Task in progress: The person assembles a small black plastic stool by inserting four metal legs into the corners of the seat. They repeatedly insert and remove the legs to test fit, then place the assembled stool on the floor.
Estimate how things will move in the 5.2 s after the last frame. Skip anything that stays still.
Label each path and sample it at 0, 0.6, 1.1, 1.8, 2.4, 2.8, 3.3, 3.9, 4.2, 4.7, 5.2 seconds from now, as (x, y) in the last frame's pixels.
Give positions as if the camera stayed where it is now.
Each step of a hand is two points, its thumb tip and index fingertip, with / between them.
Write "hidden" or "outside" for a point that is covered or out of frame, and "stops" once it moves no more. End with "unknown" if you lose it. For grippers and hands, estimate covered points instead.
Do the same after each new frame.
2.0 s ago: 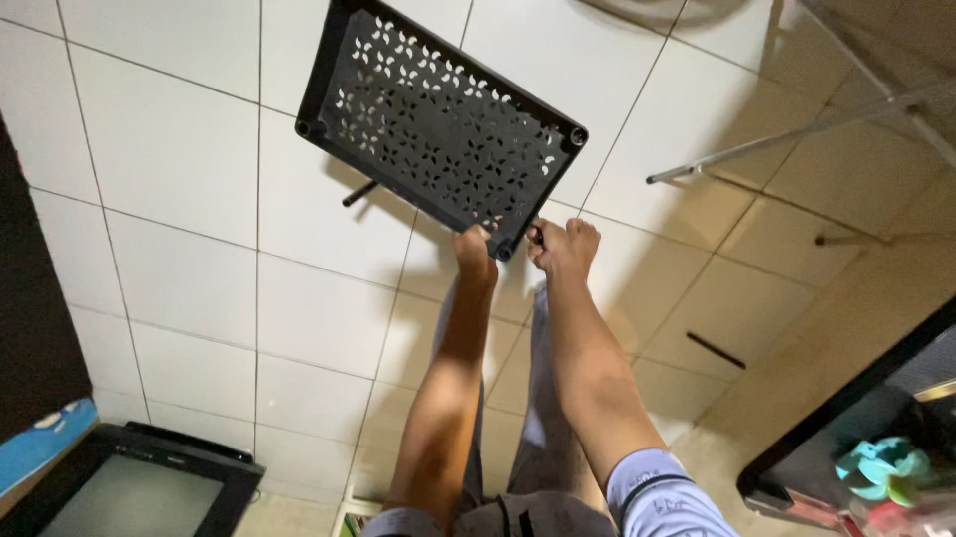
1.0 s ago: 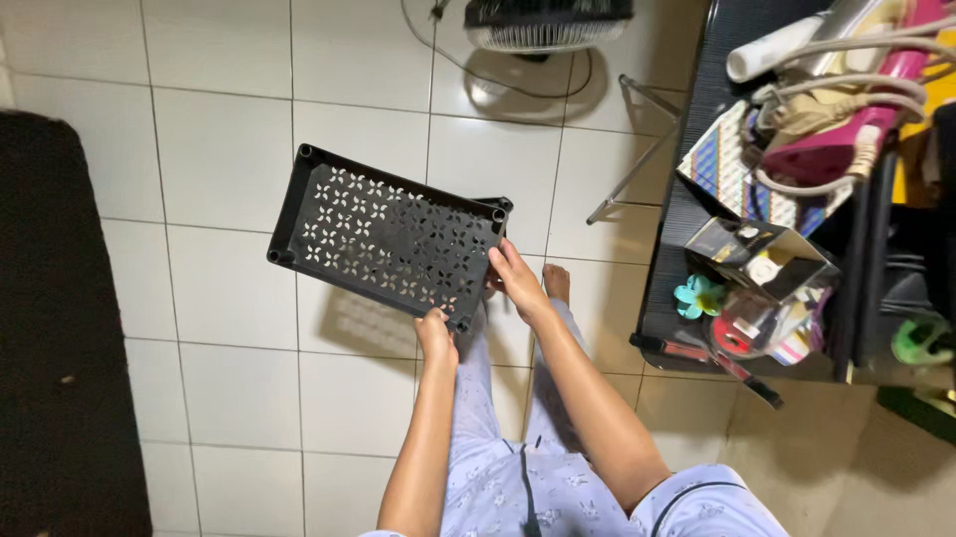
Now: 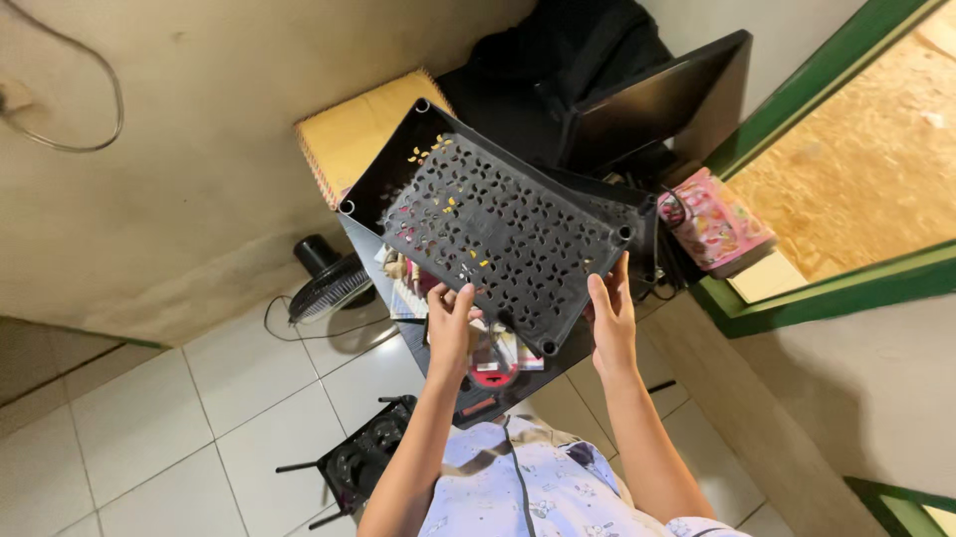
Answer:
black perforated plastic tray: (490, 231) (529, 216) (544, 196) (565, 473) stops
black perforated tray with caster wheels: (366, 459) (366, 459) (366, 459) (366, 459) (366, 459) (366, 459) (366, 459) (366, 459) (381, 446) (368, 467) outside
black sandal: (358, 465) (358, 465) (358, 465) (358, 465) (358, 465) (376, 460) (371, 493) (405, 511) outside stops
black sandal: (388, 436) (388, 436) (388, 436) (388, 436) (410, 439) (403, 436) (390, 468) (368, 490) outside stops
black tube leg: (326, 521) (326, 521) (326, 521) (326, 521) (326, 521) (326, 521) (326, 521) (326, 521) (326, 521) (339, 491) outside
black tube leg: hidden hidden hidden (427, 437) (427, 437) (427, 437) (427, 437) (427, 437) (427, 437) (433, 427) (376, 509)
black tube leg: hidden hidden hidden (409, 396) (409, 396) (409, 396) (409, 396) (409, 396) (409, 396) (412, 396) (358, 470)
left hand: (464, 291)/(453, 285) (527, 286)/(505, 288) (515, 297)/(498, 284) (404, 480)/(401, 476) (431, 504)/(431, 504) (448, 464)/(443, 459) (448, 512)/(444, 506) (461, 515)/(452, 514) (466, 503)/(452, 510) (448, 464)/(446, 483) (422, 518)/(416, 521)
right hand: (588, 285)/(612, 255) (610, 286)/(631, 248) (601, 263)/(621, 229) (413, 441)/(400, 432) (448, 466)/(448, 455) (444, 445)/(440, 437) (454, 464)/(455, 466) (446, 481)/(442, 475) (456, 447)/(451, 440) (450, 469)/(443, 470) outside

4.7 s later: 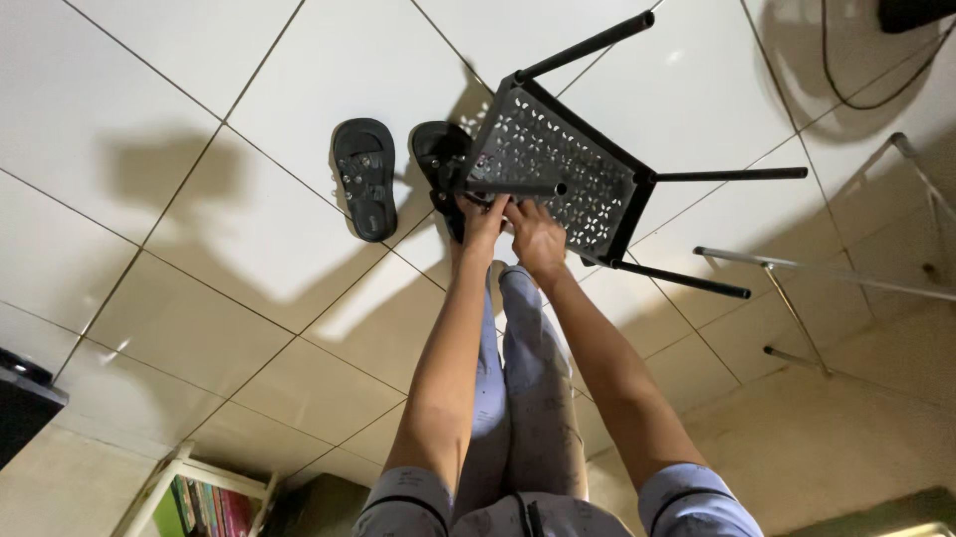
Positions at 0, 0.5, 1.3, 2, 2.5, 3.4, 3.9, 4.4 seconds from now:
black perforated tray with caster wheels: (556, 172) (504, 527) outside outside outside outside outside outside
black tube leg: (684, 279) outside outside outside outside outside outside outside
black tube leg: (730, 175) (795, 437) outside outside outside outside outside outside
left hand: (505, 196)/(462, 186) (449, 256)/(426, 229) (570, 510)/(557, 442) (626, 497)/(576, 418) (592, 448)/(547, 378) (584, 447)/(528, 378) (593, 477)/(532, 401) outside/(633, 477)
right hand: (515, 222)/(508, 210) (466, 397)/(457, 381) outside outside outside outside outside outside

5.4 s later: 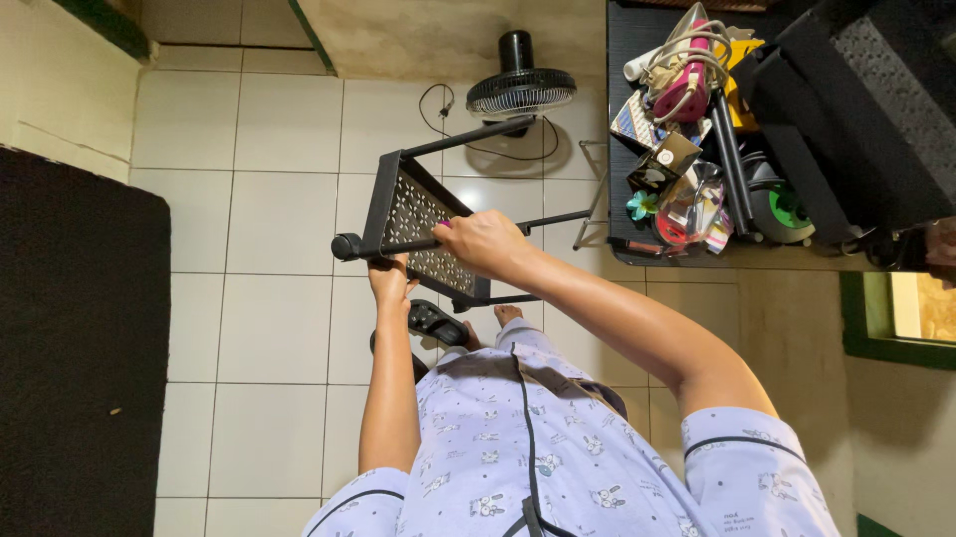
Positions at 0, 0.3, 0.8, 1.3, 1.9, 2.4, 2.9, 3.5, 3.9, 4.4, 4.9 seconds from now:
black perforated tray with caster wheels: (424, 231) (423, 229) (425, 231) (428, 233) (437, 232) (426, 233) (465, 212) (471, 217) (463, 222) (421, 227) (397, 210)
black tube leg: (457, 240) (458, 238) (466, 242) (467, 243) (479, 249) (577, 172) (747, 154) (717, 164) (697, 167) (703, 155) (703, 155)
black tube leg: (526, 298) (524, 299) (528, 303) (525, 307) (534, 323) (541, 331) (555, 326) (577, 301) (583, 297) (566, 268) (546, 236)
black tube leg: (545, 221) (543, 221) (545, 226) (548, 233) (567, 250) (561, 246) (615, 201) (614, 180) (611, 178) (550, 145) (537, 148)
left hand: (405, 248)/(390, 246) (406, 246)/(389, 244) (413, 250)/(394, 246) (413, 250)/(396, 245) (417, 244)/(404, 238) (363, 220)/(366, 223) (364, 198)/(383, 200) (373, 213)/(390, 214) (368, 223)/(384, 225) (330, 243)/(338, 256) (397, 232)/(381, 250)
right hand: (444, 247)/(451, 238) (450, 245)/(454, 227) (461, 248)/(468, 232) (465, 249)/(469, 235) (478, 252)/(490, 253) (606, 214)/(601, 186) (741, 207)/(746, 188) (690, 210)/(694, 196) (684, 197)/(683, 185) (566, 260)/(548, 234) (520, 264)/(521, 259)

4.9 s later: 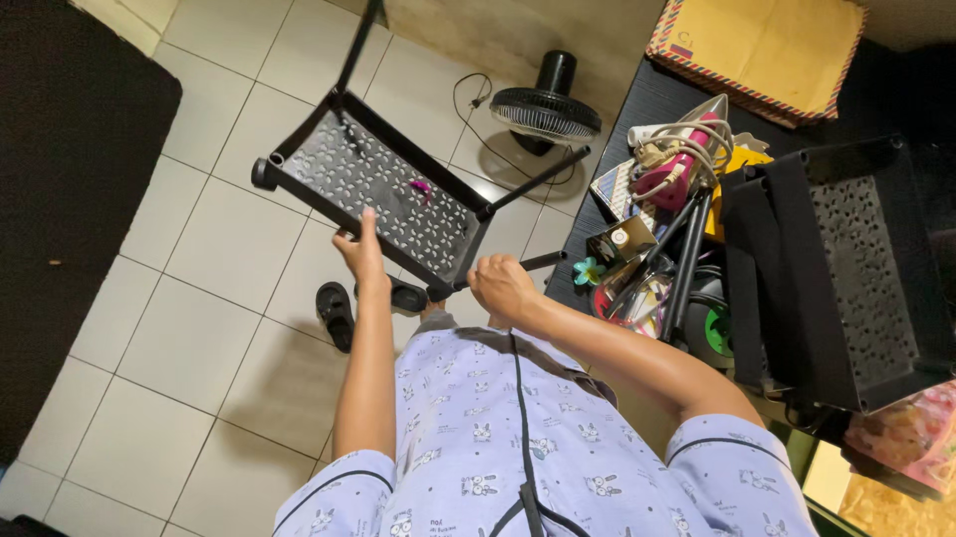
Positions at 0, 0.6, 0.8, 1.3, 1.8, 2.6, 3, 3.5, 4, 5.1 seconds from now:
black perforated tray with caster wheels: (382, 194) (398, 183) (415, 179) (392, 187) (404, 178) (404, 175) (390, 167) (393, 176) (384, 172) (388, 163)
black tube leg: (515, 268) (493, 263) (487, 266) (489, 234) (499, 262) (495, 258) (495, 258) (493, 264) (490, 256) (502, 260)
black tube leg: (538, 179) (542, 217) (555, 228) (541, 187) (539, 229) (538, 227) (527, 222) (529, 231) (523, 222) (524, 224)
left hand: (374, 215)/(355, 226) (407, 226)/(397, 239) (411, 226)/(402, 238) (408, 225)/(391, 241) (416, 225)/(399, 237) (409, 222)/(392, 232) (408, 222)/(383, 229) (404, 221)/(381, 228) (399, 220)/(376, 227) (406, 221)/(379, 226)
right hand: (482, 287)/(485, 283) (448, 282)/(448, 276) (446, 283)/(451, 281) (450, 269)/(453, 265) (440, 282)/(461, 277) (437, 282)/(453, 275) (442, 276)/(451, 266) (436, 272)/(459, 274) (444, 276)/(448, 268) (438, 268)/(463, 271)

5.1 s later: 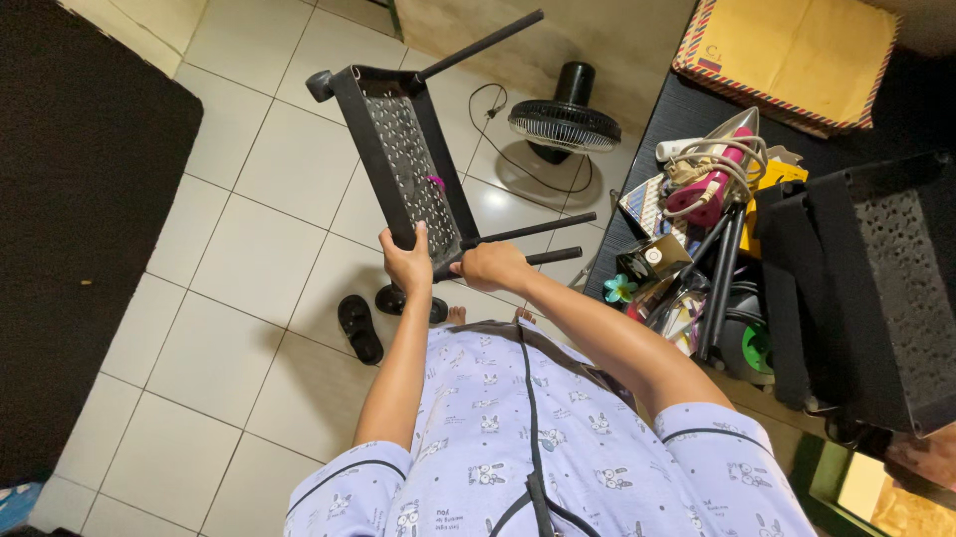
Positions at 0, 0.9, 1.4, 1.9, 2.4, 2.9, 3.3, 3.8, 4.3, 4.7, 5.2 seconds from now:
black perforated tray with caster wheels: (403, 167) (410, 165) (421, 160) (430, 161) (458, 170) (479, 175) (476, 178) (451, 186) (441, 182) (455, 225) (433, 210)
black tube leg: (515, 263) (513, 270) (519, 275) (521, 285) (660, 241) (722, 272) (716, 267) (698, 260) stops
black tube leg: (538, 227) (542, 230) (546, 241) (551, 247) (583, 220) (602, 211) (601, 221) (585, 253) (524, 276) (522, 286) (514, 275)
left hand: (421, 224)/(394, 229) (422, 220)/(397, 226) (428, 221)/(402, 223) (429, 217)/(404, 219) (443, 215)/(436, 220) (466, 220)/(456, 223) (467, 225)/(455, 226) (442, 230)/(424, 231) (406, 232)/(383, 215) (433, 235)/(382, 225) (417, 229)/(393, 243)
right hand: (452, 271)/(477, 273) (458, 283)/(470, 267) (460, 280)/(475, 273) (476, 271)/(492, 281) (655, 256)/(668, 218) (695, 269)/(727, 256) (695, 269)/(722, 242) (562, 268)/(565, 253) (482, 280)/(485, 280) (462, 288)/(470, 283) (463, 286)/(460, 282)

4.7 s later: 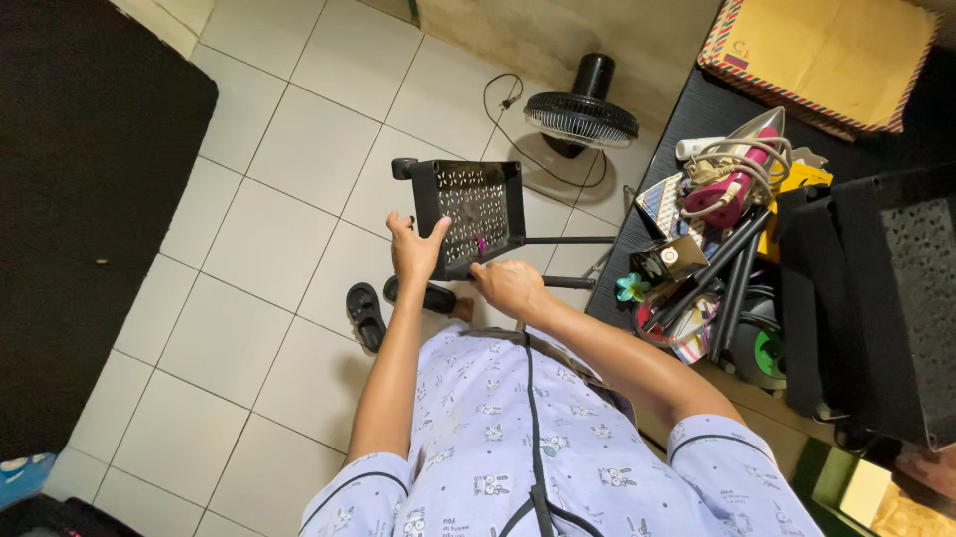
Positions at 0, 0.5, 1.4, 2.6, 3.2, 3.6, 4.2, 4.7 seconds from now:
black perforated tray with caster wheels: (469, 213) (447, 197) (451, 189) (453, 188) (446, 182) (457, 188) (446, 185) (439, 192)
black tube leg: (535, 279) (527, 267) (525, 260) (526, 272) (525, 258) (531, 269) (524, 272) (519, 270)
left hand: (446, 223)/(395, 210) (430, 217)/(405, 229) (431, 214)/(407, 227) (434, 218)/(412, 226) (431, 215)/(408, 225) (441, 218)/(414, 226) (434, 216)/(408, 224) (428, 217)/(402, 226)

